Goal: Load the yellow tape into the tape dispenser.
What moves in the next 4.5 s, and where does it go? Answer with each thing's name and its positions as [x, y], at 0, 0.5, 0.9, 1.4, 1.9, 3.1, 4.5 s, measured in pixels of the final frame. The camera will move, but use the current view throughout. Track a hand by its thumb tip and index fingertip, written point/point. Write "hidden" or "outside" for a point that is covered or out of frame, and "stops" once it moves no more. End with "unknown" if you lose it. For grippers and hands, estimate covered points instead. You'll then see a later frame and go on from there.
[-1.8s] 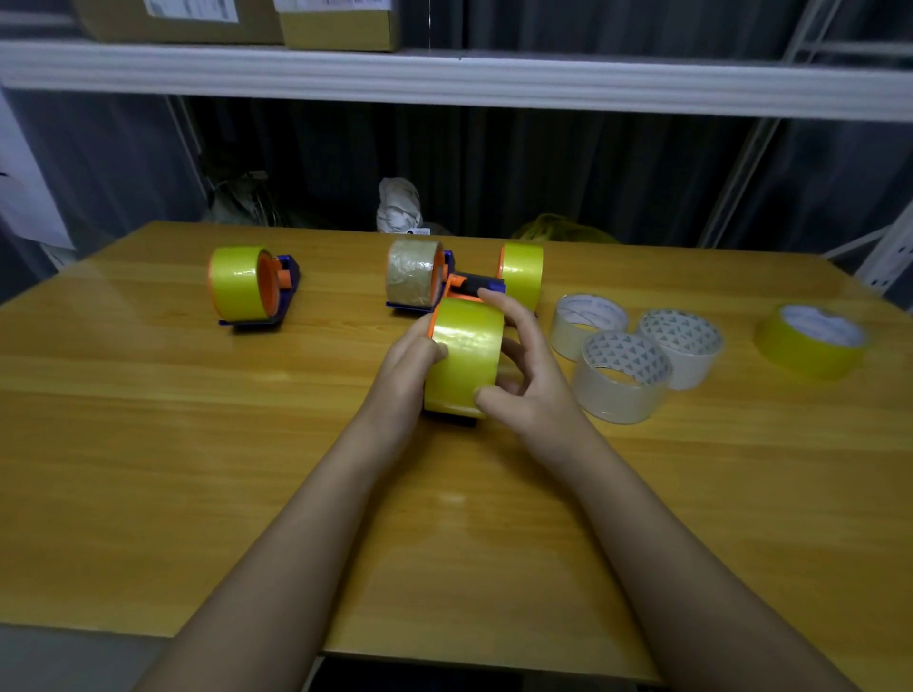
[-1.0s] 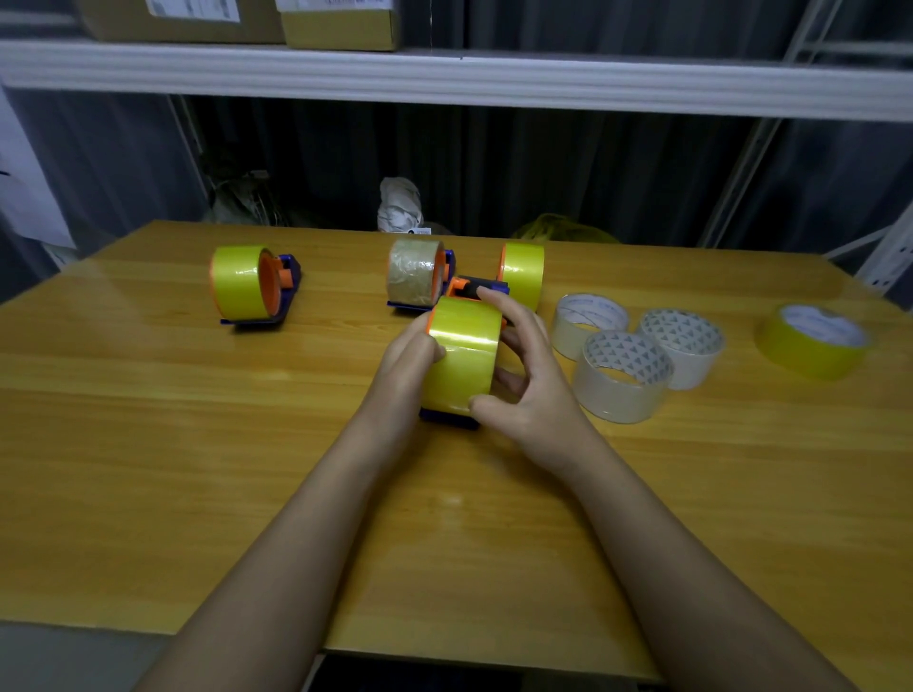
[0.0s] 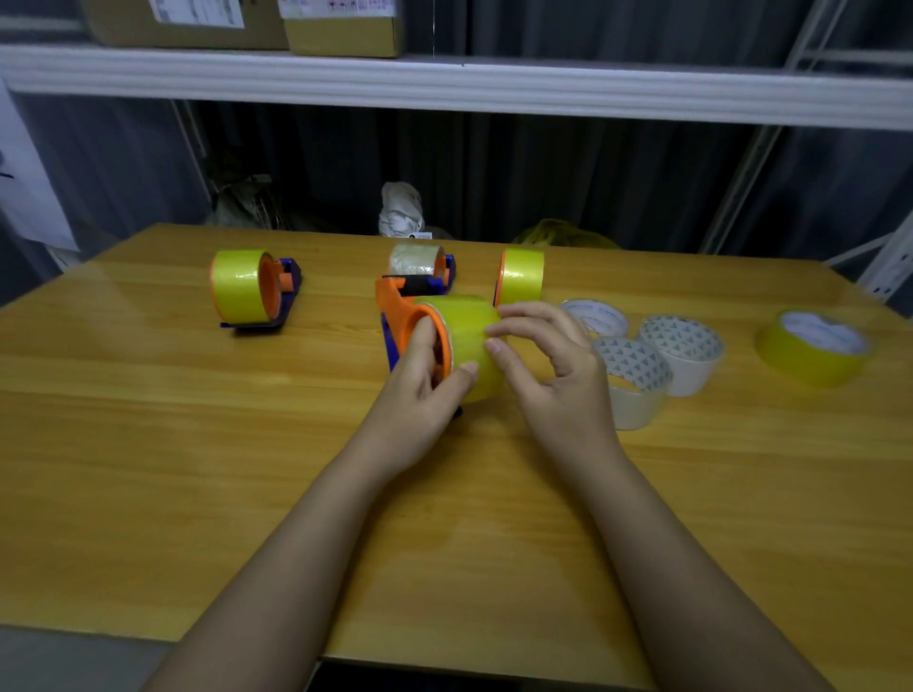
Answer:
yellow tape roll: [468, 347] [471, 351] [471, 351] [470, 352] [481, 360] [454, 366] [458, 355]
orange and blue tape dispenser: [417, 331] [415, 342] [416, 343] [420, 345] [434, 360] [458, 432] [489, 407]
left hand: [480, 362]/[486, 319] [496, 360]/[480, 344] [494, 359]/[473, 354] [492, 357]/[475, 350] [513, 400]/[509, 329] [444, 361]/[469, 345] [437, 331]/[426, 286]
right hand: [493, 339]/[487, 329] [491, 345]/[483, 339] [499, 350]/[490, 348] [485, 348]/[482, 343] [512, 336]/[506, 340] [489, 351]/[485, 310] [482, 372]/[499, 297]

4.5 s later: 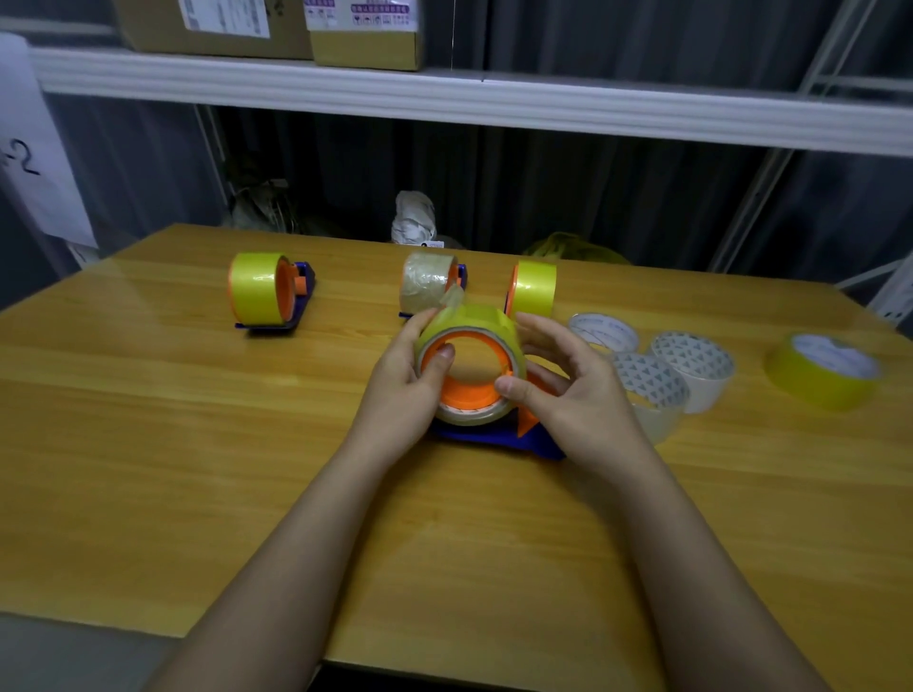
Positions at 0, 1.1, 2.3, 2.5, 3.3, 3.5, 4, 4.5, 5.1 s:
yellow tape roll: [471, 364] [448, 364] [450, 360] [391, 330] [427, 325] [439, 334] [445, 337] [446, 338] [451, 333]
orange and blue tape dispenser: [499, 417] [498, 411] [506, 418] [514, 394] [511, 384] [515, 382] [498, 391] [492, 397] [480, 399]
left hand: [451, 339]/[441, 295] [434, 332]/[428, 315] [432, 333]/[434, 320] [384, 329]/[387, 309] [414, 311]/[427, 304] [425, 316]/[443, 311] [448, 325]/[452, 310] [442, 319]/[454, 306] [430, 311]/[456, 299]
right hand: [494, 382]/[514, 308] [474, 396]/[513, 294] [517, 337]/[503, 347] [542, 329]/[528, 343] [528, 335]/[524, 345] [530, 334]/[527, 345] [500, 348]/[509, 365] [498, 352]/[532, 320] [492, 353]/[535, 298]

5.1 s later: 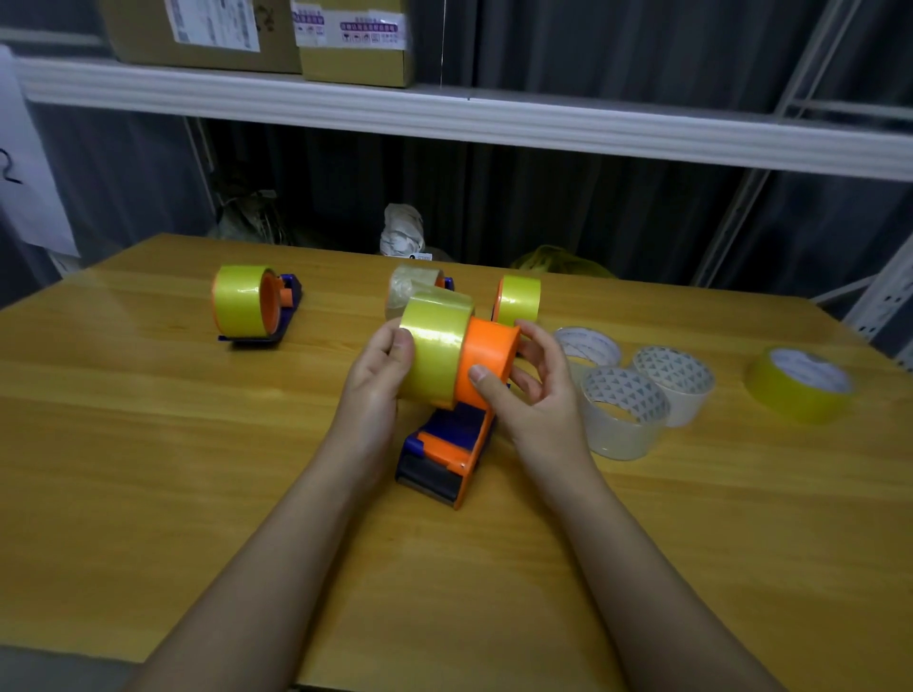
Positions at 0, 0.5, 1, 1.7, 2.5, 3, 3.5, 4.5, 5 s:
yellow tape roll: [434, 348] [439, 352] [425, 348] [450, 348] [467, 367] [468, 361] [489, 370] [458, 387] [451, 377]
orange and blue tape dispenser: [462, 414] [456, 419] [447, 417] [454, 420] [462, 418] [462, 399] [467, 438] [469, 433] [440, 350]
left hand: [412, 327]/[439, 315] [411, 327]/[444, 316] [386, 320]/[429, 314] [477, 374]/[437, 301] [455, 371]/[448, 305] [423, 336]/[439, 299] [477, 375]/[484, 366] [440, 342]/[439, 352] [477, 374]/[441, 359]
right hand: [474, 369]/[517, 314] [457, 390]/[512, 315] [498, 355]/[498, 304] [501, 361]/[507, 321] [482, 420]/[512, 338] [482, 394]/[500, 321] [515, 353]/[536, 303] [519, 337]/[503, 327] [485, 355]/[486, 349]

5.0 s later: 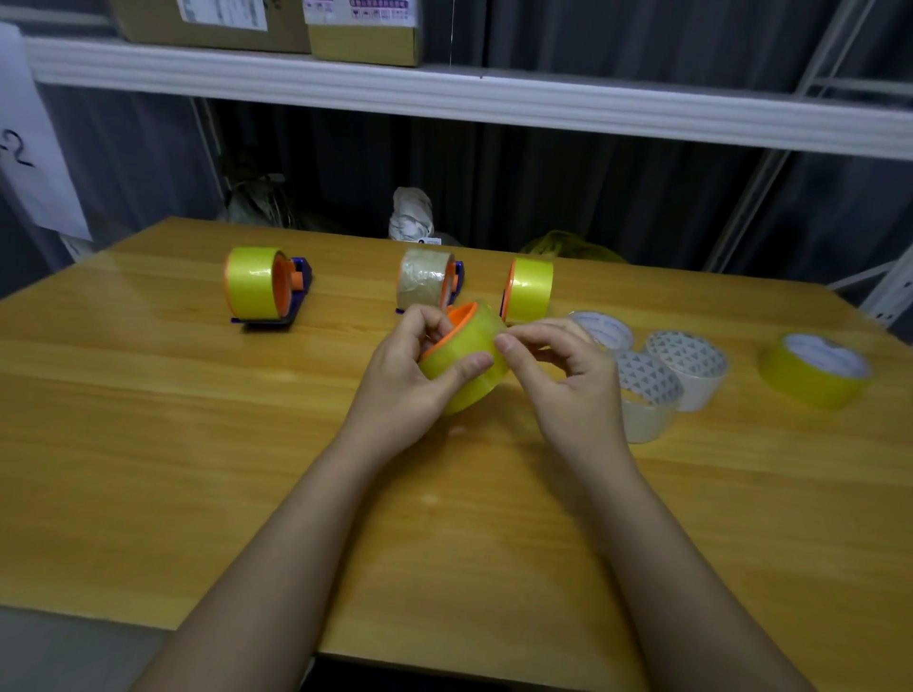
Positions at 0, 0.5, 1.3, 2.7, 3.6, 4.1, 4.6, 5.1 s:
yellow tape roll: [465, 358] [481, 370] [463, 379] [431, 366] [437, 378] [443, 383] [435, 377] [411, 374]
orange and blue tape dispenser: [454, 331] [455, 341] [450, 340] [474, 384] [482, 396] [488, 395] [482, 390] [467, 388]
left hand: [492, 355]/[455, 340] [500, 371]/[471, 358] [490, 366]/[464, 370] [448, 313]/[441, 329] [503, 362]/[465, 311] [519, 388]/[476, 327] [503, 386]/[466, 309] [477, 357]/[449, 307]
right hand: [499, 336]/[500, 330] [550, 327]/[542, 332] [516, 346]/[504, 353] [564, 336]/[551, 341] [556, 333]/[539, 359] [568, 336]/[554, 354] [563, 345]/[547, 360] [575, 339]/[559, 349]

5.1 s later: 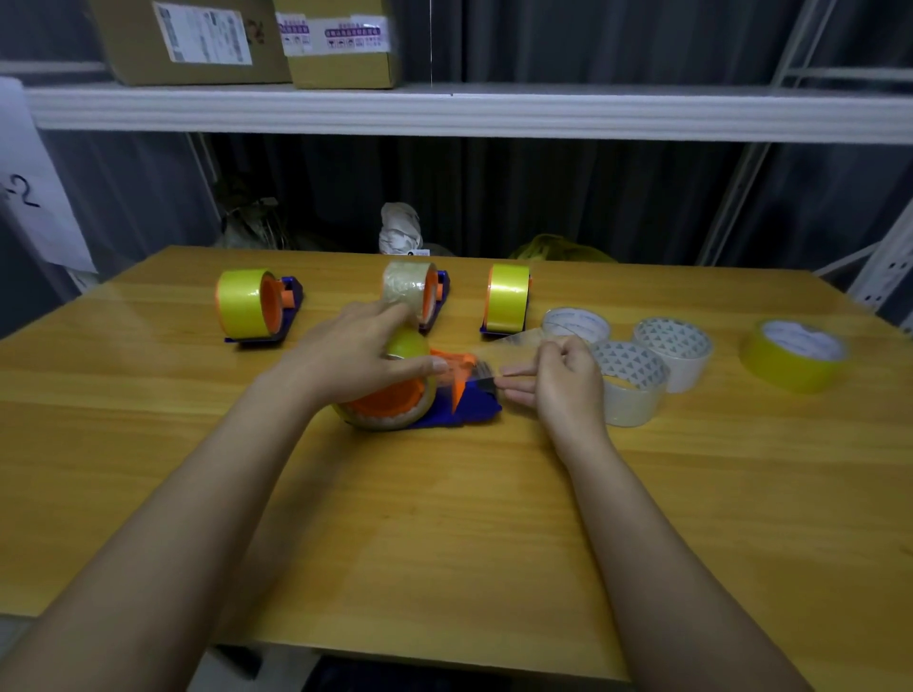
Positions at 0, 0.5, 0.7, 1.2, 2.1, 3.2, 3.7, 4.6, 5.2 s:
yellow tape roll: [391, 381] [388, 387] [393, 386] [417, 346] [409, 358] [386, 405] [386, 410] [387, 419] [386, 419]
orange and blue tape dispenser: [445, 391] [444, 390] [447, 389] [460, 339] [457, 358] [446, 405] stops
left hand: [451, 360]/[425, 314] [437, 348]/[436, 325] [441, 347]/[427, 317] [445, 349]/[413, 321] [433, 359]/[413, 330] [462, 379]/[470, 373] [460, 389]/[471, 381] [459, 385]/[467, 372] [458, 386]/[469, 382]
right hand: [549, 338]/[533, 348] [544, 334]/[529, 350] [545, 332]/[532, 354] [551, 332]/[547, 357] [550, 334]/[544, 356] [527, 357]/[520, 378] [525, 345]/[527, 356] [507, 335]/[513, 366] [523, 355]/[529, 379]

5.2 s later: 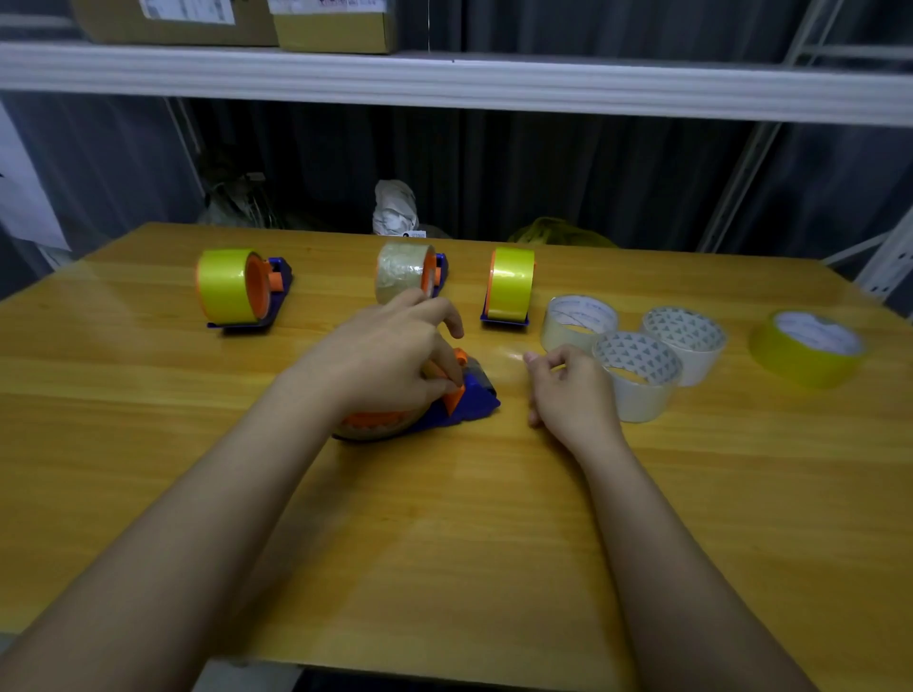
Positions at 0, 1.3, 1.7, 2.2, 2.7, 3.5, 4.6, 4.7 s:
yellow tape roll: [382, 414] [361, 345] [355, 345] hidden hidden [350, 352] [422, 346] [421, 344]
orange and blue tape dispenser: [451, 399] [468, 340] [465, 335] [450, 338] [457, 344] [457, 343] [469, 315] [466, 312]
left hand: [460, 379]/[471, 374] [496, 375]/[456, 300] [480, 366]/[433, 297] [462, 367]/[419, 299] [466, 370]/[426, 301] [469, 371]/[423, 302] [491, 351]/[436, 281] [488, 350]/[432, 282]
right hand: [529, 346]/[534, 371] [555, 320]/[546, 326] [566, 313]/[562, 312] [518, 316]/[509, 314] [511, 322]/[497, 317] [511, 329]/[509, 314] [526, 326]/[515, 299] [544, 307]/[535, 285]

